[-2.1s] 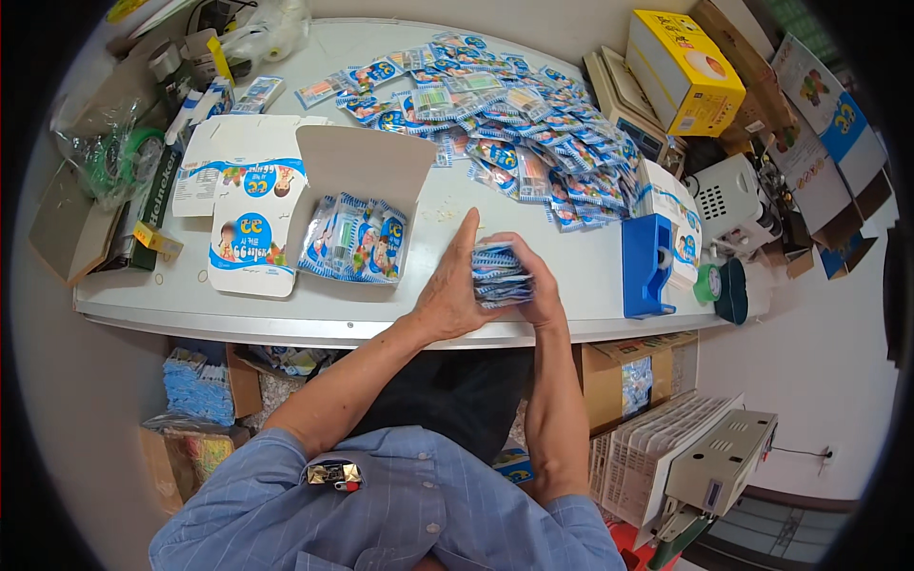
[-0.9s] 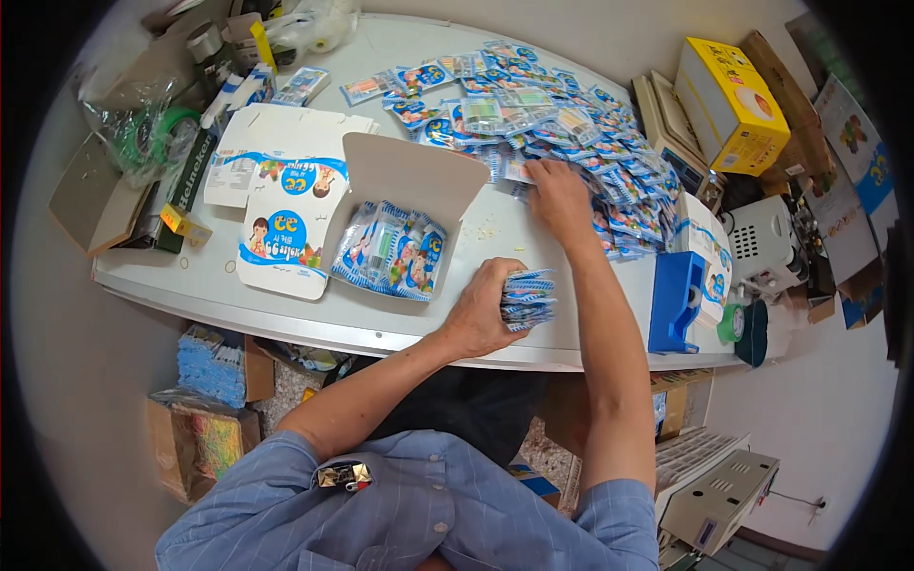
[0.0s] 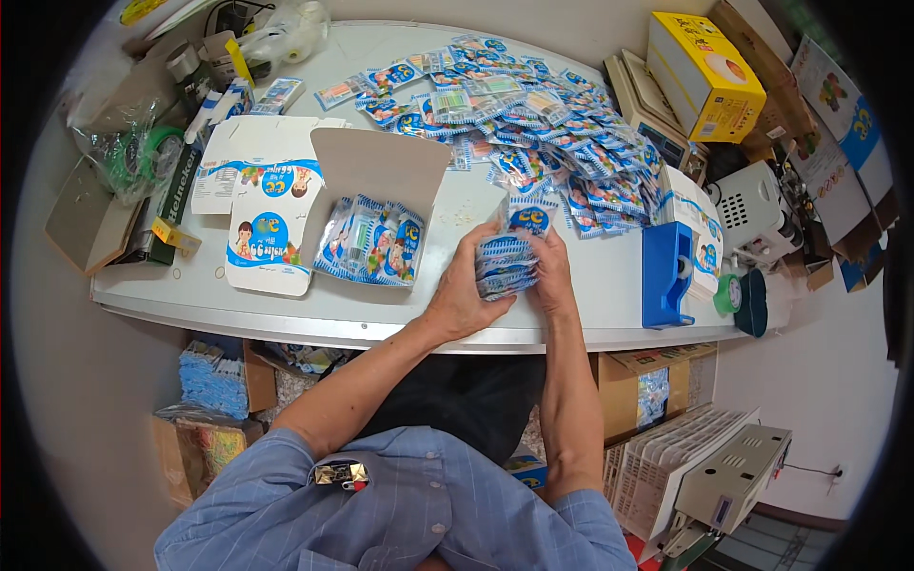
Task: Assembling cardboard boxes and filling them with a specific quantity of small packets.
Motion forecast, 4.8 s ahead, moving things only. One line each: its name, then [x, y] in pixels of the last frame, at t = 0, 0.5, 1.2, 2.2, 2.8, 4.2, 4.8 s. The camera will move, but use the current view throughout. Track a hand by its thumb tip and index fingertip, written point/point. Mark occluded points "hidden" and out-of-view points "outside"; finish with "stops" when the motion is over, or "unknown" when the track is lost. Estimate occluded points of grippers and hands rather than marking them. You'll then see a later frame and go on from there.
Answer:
thick stack of blue packets: [504, 266] [506, 263] [507, 270] [513, 266] [508, 274] [370, 226] [384, 230]
left hand: [512, 297]/[490, 226] [513, 305]/[494, 229] [516, 302]/[490, 243] [512, 309]/[479, 213] [514, 325]/[463, 199] [406, 233]/[411, 216] [410, 249]/[412, 206]
right hand: [528, 231]/[511, 219] [537, 231]/[510, 201] [509, 170]/[516, 164] [552, 222]/[502, 226] [561, 237]/[490, 214] [424, 243]/[424, 242] [426, 245]/[460, 207]

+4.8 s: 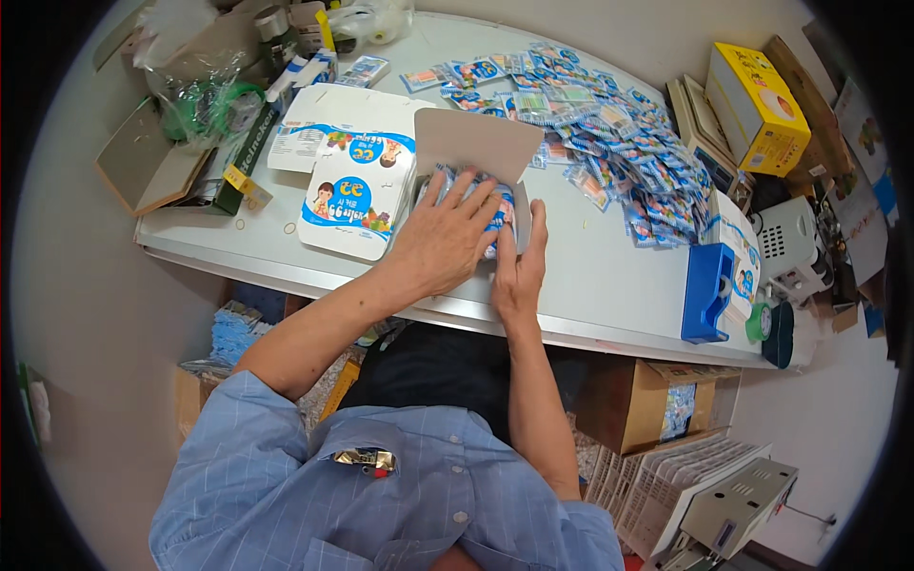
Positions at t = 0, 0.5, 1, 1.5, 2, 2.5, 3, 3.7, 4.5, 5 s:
white and blue printed carton: [468, 193] [475, 191] [476, 193] [492, 204] [495, 205] [500, 215] [505, 232] [510, 225] [511, 248] [509, 249]
thick stack of blue packets: [468, 211] [462, 203] [474, 211] [484, 218] [489, 219] [494, 229] [501, 261] [501, 243] hidden hidden
left hand: [491, 232]/[497, 193] [493, 238]/[495, 198] [492, 234]/[496, 189] [434, 184]/[450, 171] [460, 188]/[460, 176] [462, 196]/[472, 175] [458, 198]/[468, 190] [497, 225]/[488, 185] [470, 282]/[497, 252] [463, 286]/[509, 264]
right hand: [505, 231]/[538, 202] [505, 233]/[504, 194] [523, 221]/[532, 201] [539, 236]/[542, 208] [531, 237]/[538, 211] [544, 224]/[544, 198] [568, 217]/[552, 216] [515, 227]/[522, 196] [534, 263]/[522, 235] [525, 314]/[517, 268]

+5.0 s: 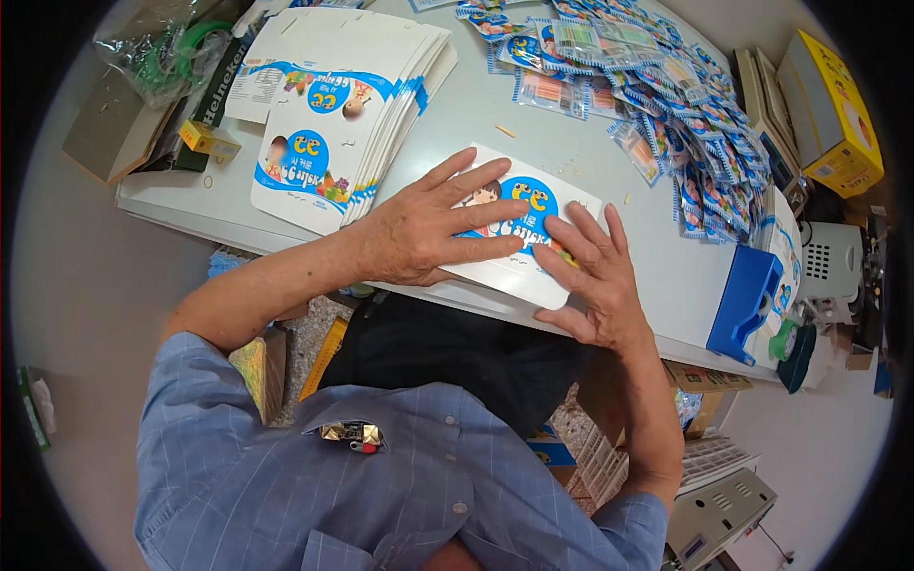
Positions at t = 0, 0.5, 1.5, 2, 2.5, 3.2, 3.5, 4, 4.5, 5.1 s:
white and blue printed carton: [524, 226] [525, 225] [528, 210] [530, 206] [533, 204] [530, 203] [512, 199] [525, 197] [524, 197] [535, 196]
left hand: [462, 260]/[521, 247] [474, 252]/[519, 253] [481, 266]/[520, 231] [490, 254]/[522, 230] [498, 251]/[525, 225] [492, 261]/[525, 235] [481, 246]/[502, 232] [486, 237]/[511, 226] [484, 235]/[510, 225] [507, 236]/[529, 217]
right hand: [535, 309]/[532, 252] [555, 282]/[526, 262] [533, 275]/[532, 252] [546, 268]/[544, 240] [555, 260]/[554, 236] [544, 267]/[541, 247] [586, 284]/[594, 265] [763, 351]/[752, 347] [752, 370]/[748, 367] [679, 351]/[670, 340]

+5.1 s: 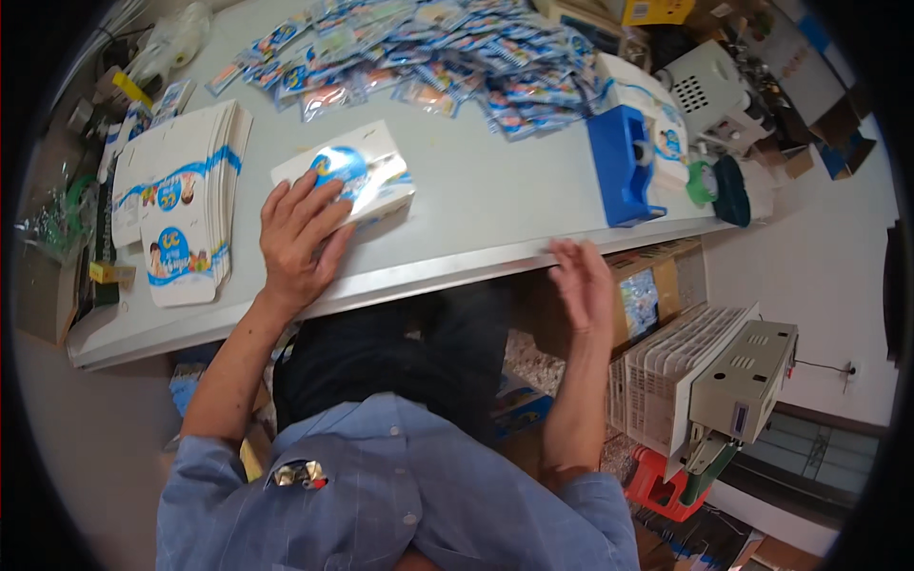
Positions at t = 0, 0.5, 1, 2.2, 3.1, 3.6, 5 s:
white and blue printed carton: [346, 180] [352, 180] [357, 181] [594, 482] [486, 421] hidden hidden
white and blue printed carton: [169, 207] [169, 207] [169, 207] [169, 207] hidden hidden [203, 189]
left hand: [344, 225]/[345, 199] [359, 229]/[331, 174] [360, 233]/[363, 211] [378, 223]/[383, 197] [370, 205]/[375, 174] [372, 214]/[362, 168] [160, 150]/[127, 170]
right hand: [588, 245]/[572, 241] [392, 227]/[381, 225] [381, 222]/[372, 228] [585, 486]/[619, 473] [482, 410]/[497, 431] [457, 447]/[460, 459] [321, 255]/[333, 214]

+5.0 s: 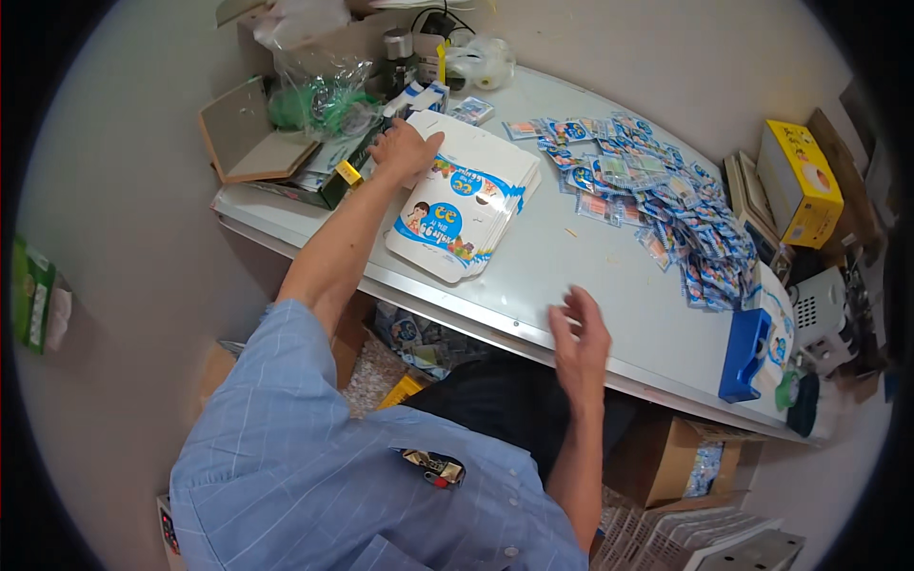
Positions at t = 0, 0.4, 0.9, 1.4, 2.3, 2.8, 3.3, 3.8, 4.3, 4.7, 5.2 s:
white and blue printed carton: [454, 197] [458, 189] [625, 176] [606, 274] [599, 284] [596, 298] [606, 321] [611, 304] [573, 281] [578, 278] [561, 237]
left hand: [443, 140]/[398, 127] [448, 128]/[402, 91] [577, 179]/[550, 71] [570, 240]/[579, 222] [585, 280]/[587, 241] [588, 274]/[580, 258] [584, 298]/[596, 285] [561, 311]/[564, 230] [538, 328]/[530, 291] [539, 319]/[535, 271] [524, 282]/[512, 255]
right hand: [557, 312]/[573, 290] [534, 221]/[554, 226] [707, 234]/[695, 207] [621, 286]/[652, 293] [623, 281]/[631, 257] [608, 294]/[628, 288] [671, 304]/[650, 295] [611, 335]/[630, 301] [696, 283]/[720, 253] [590, 220]/[571, 167] [622, 252]/[610, 234]

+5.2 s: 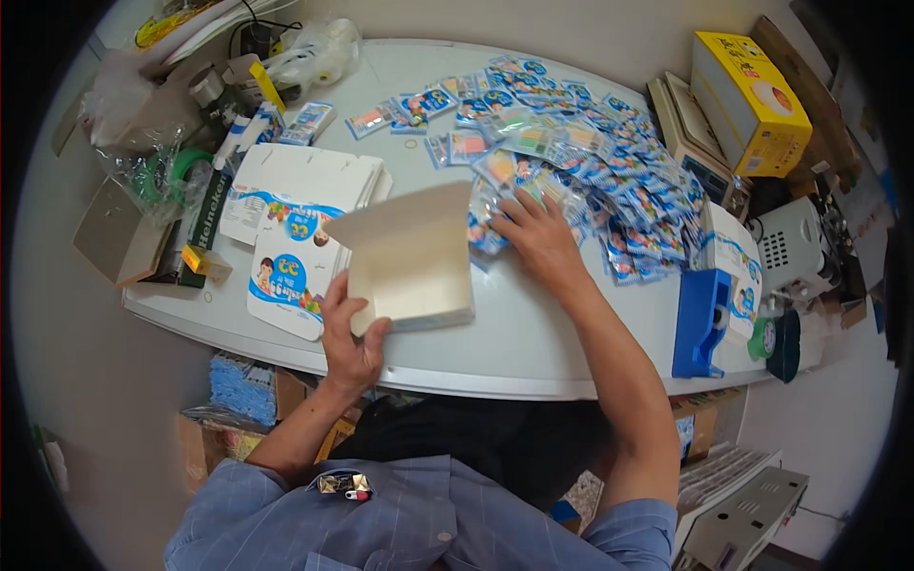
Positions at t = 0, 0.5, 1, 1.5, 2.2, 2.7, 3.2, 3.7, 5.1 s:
small bunch of blue packets: hidden [530, 283] [539, 281] [558, 270] [561, 307] [547, 316] [537, 319] [541, 310] [521, 344]
blue packet with pink candy: hidden [626, 281] [633, 315] [618, 313] [574, 363] [563, 334] hidden hidden hidden
blue packet with logo: hidden hidden [612, 344] [594, 338] [588, 398] [595, 366] [550, 336] [551, 321] hidden
left hand: [388, 320]/[363, 297] [410, 366]/[393, 340] [523, 300]/[541, 273] [579, 296]/[561, 278] [553, 320]/[561, 298] [560, 327]/[560, 303] [551, 336]/[545, 297] [545, 324]/[541, 294] [529, 361]/[527, 326]
right hand: [519, 234]/[497, 218] [627, 305]/[635, 274] [632, 334]/[644, 319] [617, 325]/[617, 325] [599, 362]/[598, 358] [595, 359]/[605, 342] [587, 316]/[602, 292] [640, 325]/[631, 311] [614, 284]/[611, 264]

